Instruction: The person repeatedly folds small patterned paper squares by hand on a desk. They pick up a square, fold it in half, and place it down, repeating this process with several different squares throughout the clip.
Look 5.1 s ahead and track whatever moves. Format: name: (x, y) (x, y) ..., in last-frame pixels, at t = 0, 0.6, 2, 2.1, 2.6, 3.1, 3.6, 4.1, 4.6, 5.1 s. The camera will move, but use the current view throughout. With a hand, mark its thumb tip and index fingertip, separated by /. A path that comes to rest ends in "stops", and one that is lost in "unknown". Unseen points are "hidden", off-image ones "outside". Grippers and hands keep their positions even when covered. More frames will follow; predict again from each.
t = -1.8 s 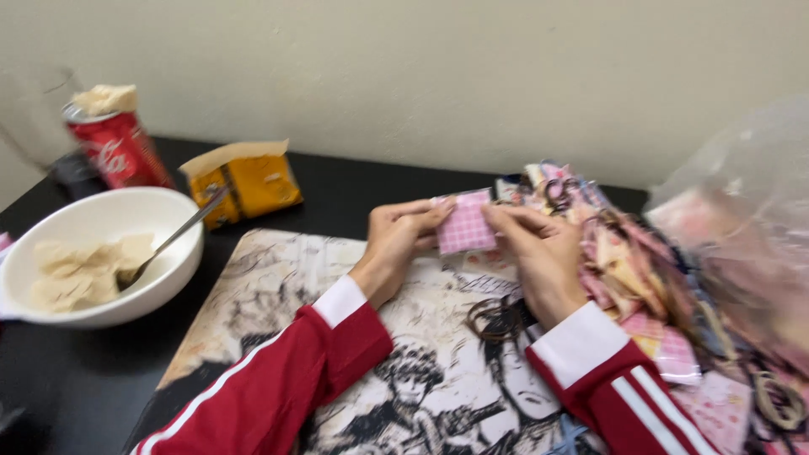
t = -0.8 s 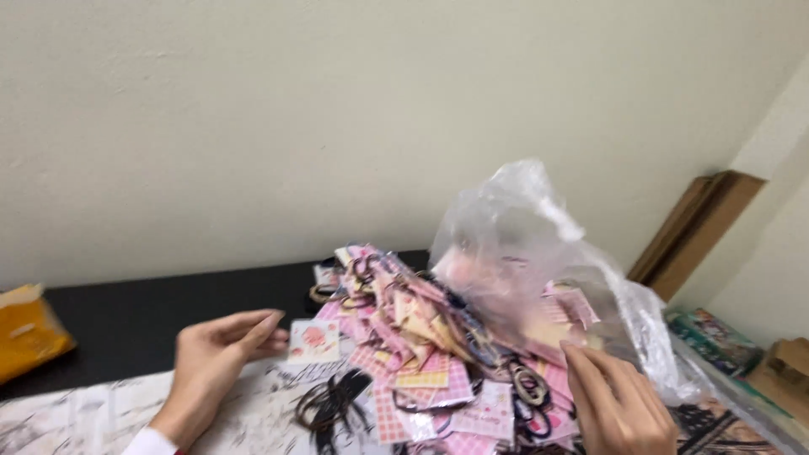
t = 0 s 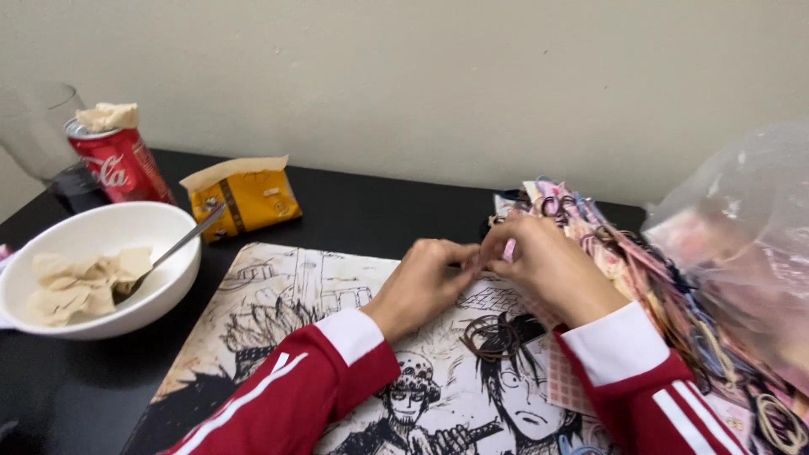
yellow gingham packet with cartoon front: (482, 262) (465, 235) (458, 232) (452, 228) (442, 225) (455, 237) (462, 233) (465, 254) (459, 241) (468, 251)
brown hair ties: (488, 336) (488, 336) (488, 336) (488, 336) (477, 337) (486, 225) (494, 228) (496, 229) (492, 227) (500, 231)
left hand: (482, 277)/(492, 256) (480, 243)/(470, 232) (469, 258)/(452, 187) (457, 250)/(442, 185) (455, 233)/(433, 191) (469, 235)/(461, 227) (469, 233)/(470, 223) (476, 246)/(480, 236) (476, 239)/(475, 227) (469, 245)/(475, 237)
right hand: (489, 267)/(485, 259) (471, 243)/(474, 233) (471, 236)/(468, 241) (477, 233)/(474, 239) (479, 361)/(493, 340) (473, 241)/(480, 227) (470, 244)/(478, 236) (489, 242)/(484, 240) (472, 245)/(476, 238) (492, 241)/(492, 234)

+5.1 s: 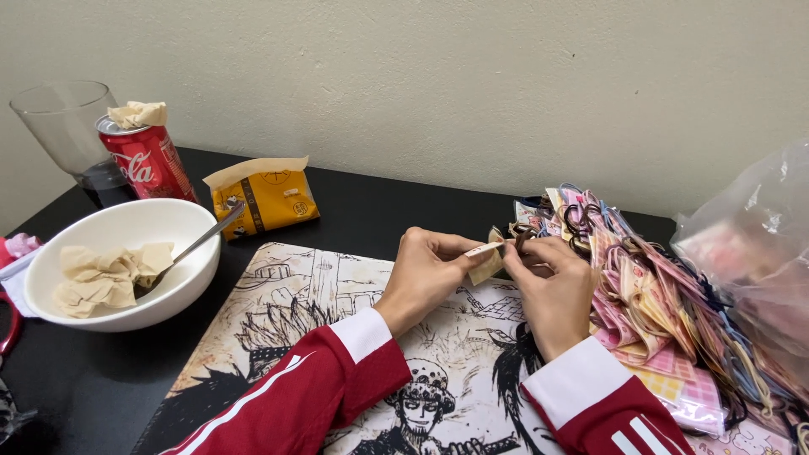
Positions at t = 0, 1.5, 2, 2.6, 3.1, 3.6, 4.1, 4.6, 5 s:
yellow gingham packet with cartoon front: (485, 259) (471, 251) (471, 253) (469, 252) (469, 253) (461, 249) (474, 246) (474, 245) (481, 248)
brown hair ties: (520, 240) (512, 233) (508, 234) (506, 233) (509, 232) (503, 228) (509, 228) (508, 229) hidden
left hand: (488, 253)/(494, 245) (493, 262)/(484, 240) (495, 267)/(487, 237) (492, 266)/(486, 235) (492, 269)/(485, 235) (490, 257)/(481, 238) (490, 248)/(483, 236) (486, 247)/(478, 237) (492, 255)/(487, 240)
right hand: (511, 250)/(512, 243) (498, 246)/(502, 237) (498, 249)/(501, 238) (495, 248)/(499, 236) (493, 248)/(500, 236) (483, 251)/(490, 235) (494, 244)/(494, 237) (500, 240)/(494, 243) (481, 251)/(476, 249)

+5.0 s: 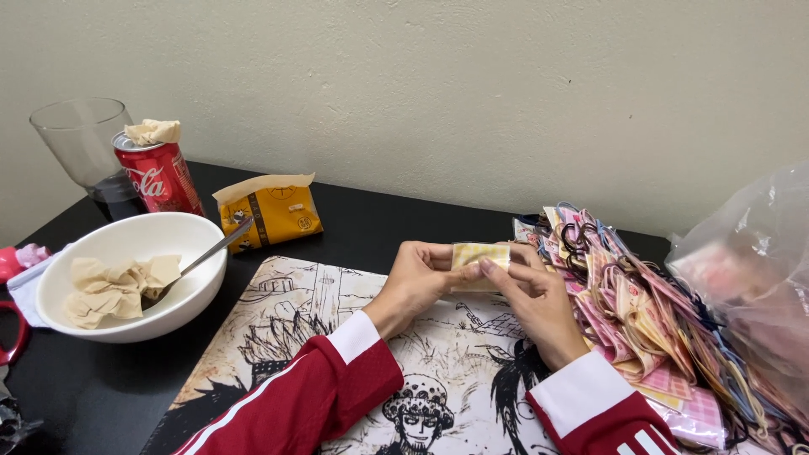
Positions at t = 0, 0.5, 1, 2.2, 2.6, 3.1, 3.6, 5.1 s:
yellow gingham packet with cartoon front: (480, 264) (493, 264) (476, 247) (480, 267) (486, 273) (493, 274) stops
left hand: (491, 271)/(486, 256) (482, 264)/(477, 249) (468, 247)/(459, 227) (472, 245)/(476, 238) (480, 256)/(489, 247) (487, 276)/(491, 259) (489, 279)/(487, 256) (485, 258)/(485, 254)
right hand: (480, 267)/(475, 264) (487, 263)/(480, 262) (497, 264)/(505, 239) (523, 253)/(514, 248) (530, 246)/(514, 257) (521, 254)/(519, 245) (519, 257)/(520, 243) (511, 262)/(517, 247)

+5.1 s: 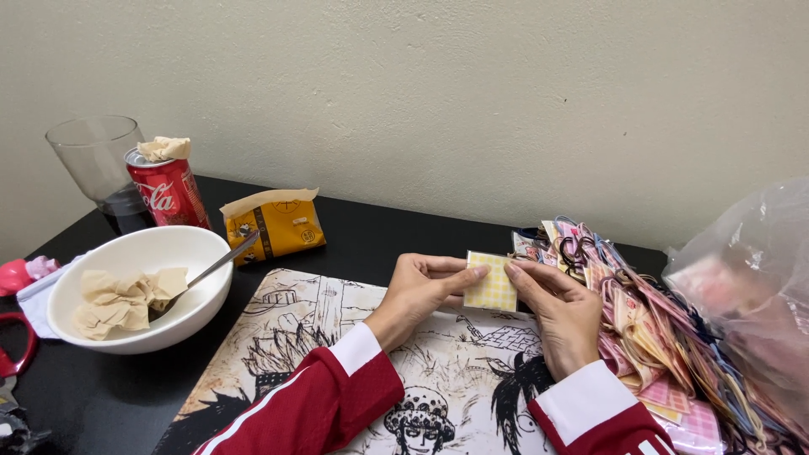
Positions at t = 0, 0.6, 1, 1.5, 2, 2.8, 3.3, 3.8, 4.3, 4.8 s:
yellow gingham packet with cartoon front: (492, 282) (474, 280) (468, 283) (523, 299) hidden hidden hidden hidden hidden hidden
left hand: (485, 272)/(485, 267) (481, 266)/(481, 262) (475, 260)/(472, 257) (468, 259)/(485, 262) (478, 257)/(488, 263) (485, 270)/(490, 278) (481, 267)/(480, 267) (484, 269)/(481, 254) (486, 287)/(484, 258) (485, 267)/(484, 255)
right hand: (511, 275)/(517, 261) (504, 279)/(516, 254) (497, 277)/(509, 253) (542, 303)/(538, 295) outside outside (497, 258)/(506, 245) (484, 269)/(486, 258) (491, 264)/(492, 257) (482, 270)/(487, 257)

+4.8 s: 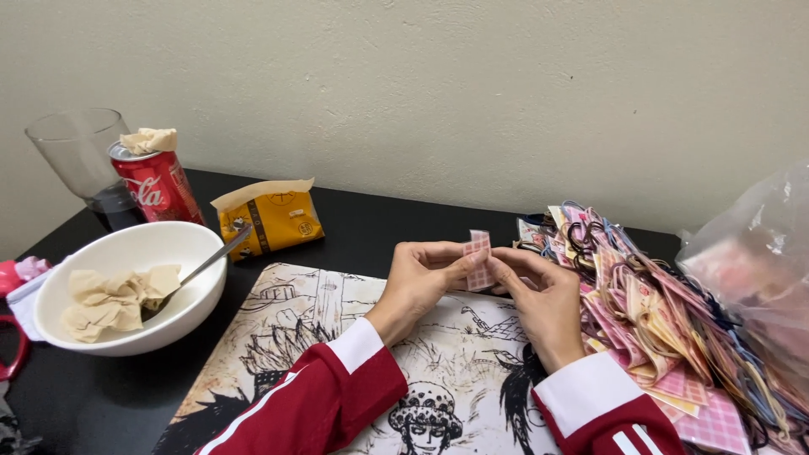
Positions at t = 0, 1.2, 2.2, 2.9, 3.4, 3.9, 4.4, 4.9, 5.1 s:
dusty pink checked packet: (478, 260) (479, 269) (486, 262) (461, 267) stops
light blue hair ties: hidden hidden hidden hidden (542, 356) (498, 273) (494, 273) (485, 279) (483, 276)
left hand: (488, 256)/(486, 244) (487, 261)/(487, 251) (485, 258)/(479, 241) (484, 261)/(485, 259) (484, 265)/(484, 252) (488, 274)/(486, 257) (489, 272)/(485, 259) (494, 291)/(487, 262) (496, 290)/(488, 263)
right hand: (485, 260)/(489, 245) (495, 271)/(496, 250) (533, 247)/(533, 242) (581, 431)/(548, 446) (536, 342)/(525, 339) (506, 273)/(509, 252) (503, 272)/(505, 252) (493, 273)/(492, 259) (497, 269)/(499, 256)

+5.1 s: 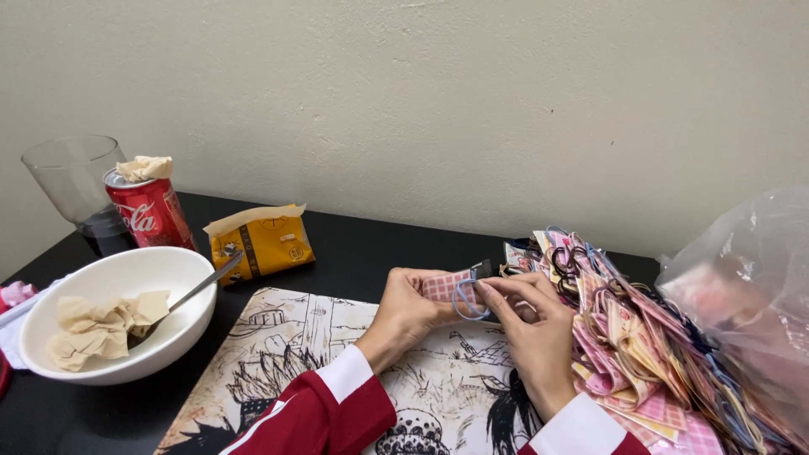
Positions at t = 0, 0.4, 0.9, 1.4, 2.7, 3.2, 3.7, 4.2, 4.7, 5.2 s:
light blue hair ties: (470, 300) (472, 300) (478, 298) (469, 300) (482, 305) (499, 293) (492, 288) (487, 290) (496, 293) (497, 290)
left hand: (483, 313)/(475, 287) (482, 314)/(474, 288) (479, 298)/(478, 279) (480, 303)/(476, 279) (478, 308)/(476, 283) (484, 313)/(483, 295) (472, 287)/(477, 282) (493, 287)/(487, 282) (468, 290)/(463, 265) (471, 299)/(468, 277)
right hand: (483, 293)/(485, 280) (485, 296)/(486, 281) (491, 296)/(492, 283) (484, 295)/(483, 279) (469, 305)/(471, 289) (483, 296)/(488, 281) (485, 294)/(481, 287) (472, 304)/(472, 290) (480, 294)/(488, 280) (479, 290)/(487, 279)

